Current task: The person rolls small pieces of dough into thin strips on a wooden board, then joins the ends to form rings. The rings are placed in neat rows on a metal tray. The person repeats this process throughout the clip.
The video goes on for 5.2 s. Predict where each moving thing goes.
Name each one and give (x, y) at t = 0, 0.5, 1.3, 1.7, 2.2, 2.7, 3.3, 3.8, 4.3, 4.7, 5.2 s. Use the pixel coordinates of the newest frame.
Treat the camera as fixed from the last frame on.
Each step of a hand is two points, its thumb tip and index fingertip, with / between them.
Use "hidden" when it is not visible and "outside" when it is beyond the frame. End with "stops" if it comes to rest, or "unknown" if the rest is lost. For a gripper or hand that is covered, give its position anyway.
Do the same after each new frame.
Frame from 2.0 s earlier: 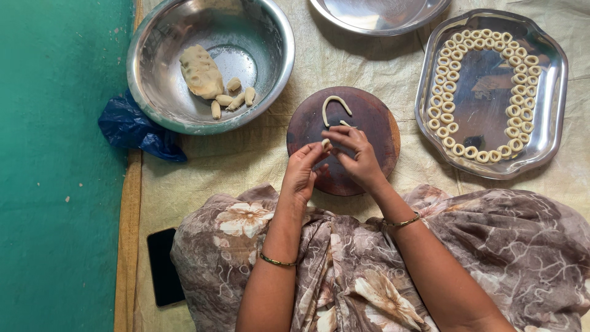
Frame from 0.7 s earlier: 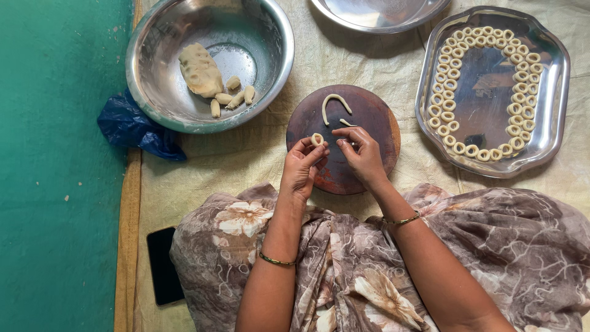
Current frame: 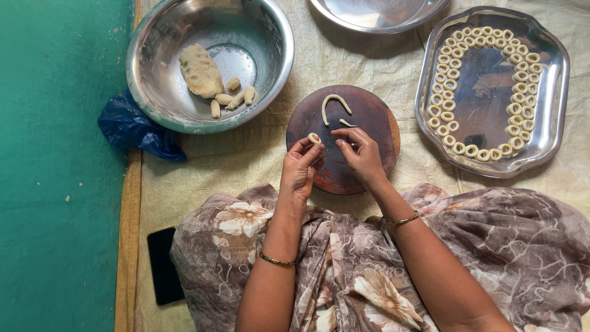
small dough ring: (314, 138) (318, 143) (318, 141) (313, 144) (311, 143) (312, 141) (316, 143) (321, 147) (320, 147) (325, 150) (326, 150)
left hand: (319, 146)/(316, 139) (309, 139)/(316, 142) (317, 142)/(321, 141) (316, 148)/(318, 144) (313, 146)/(316, 145) (311, 142)/(317, 141) (302, 139)/(318, 143) (313, 142)/(322, 148) (318, 142)/(321, 145) (325, 146)/(327, 150) (320, 144)/(327, 150)
right hand: (338, 141)/(333, 135) (337, 141)/(332, 136) (336, 142)/(331, 136) (331, 141)/(327, 134) (333, 140)/(329, 135) (329, 142)/(325, 136) (331, 143)/(326, 134) (330, 148)/(327, 147) stops

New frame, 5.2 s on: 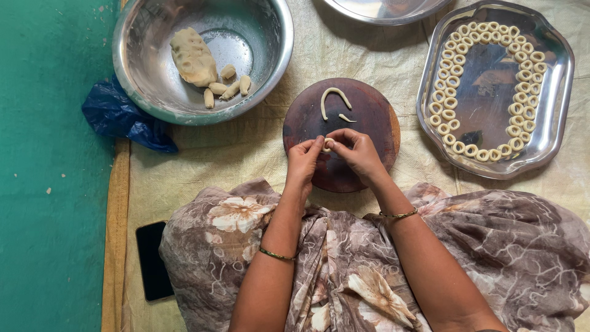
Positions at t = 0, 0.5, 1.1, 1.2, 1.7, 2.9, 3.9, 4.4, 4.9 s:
small dough ring: (327, 144) (328, 145) (329, 143) (330, 143) (330, 143) (472, 93) hidden hidden hidden
right hand: (331, 142)/(329, 140) (334, 145)/(330, 138) (332, 142)/(330, 133) (331, 142)/(330, 133) (333, 142)/(332, 133) (474, 93)/(478, 89) (468, 133)/(468, 132) (468, 133)/(465, 132) (469, 138)/(464, 131)

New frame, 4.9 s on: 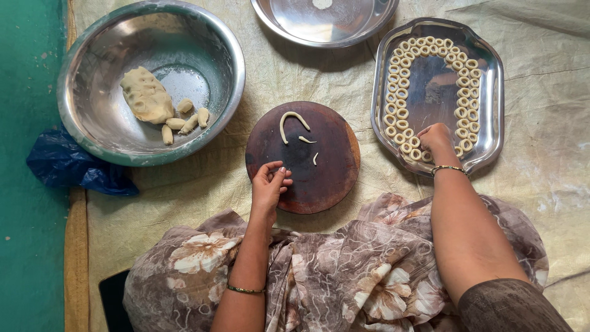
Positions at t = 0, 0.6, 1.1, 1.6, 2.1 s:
tiny thin dough scrap: (315, 159) (315, 159) (311, 160) (303, 144) hidden
right hand: (423, 143)/(417, 138) (374, 108)/(369, 104) (315, 161)/(312, 155) (308, 144)/(311, 141) (300, 142)/(305, 140)

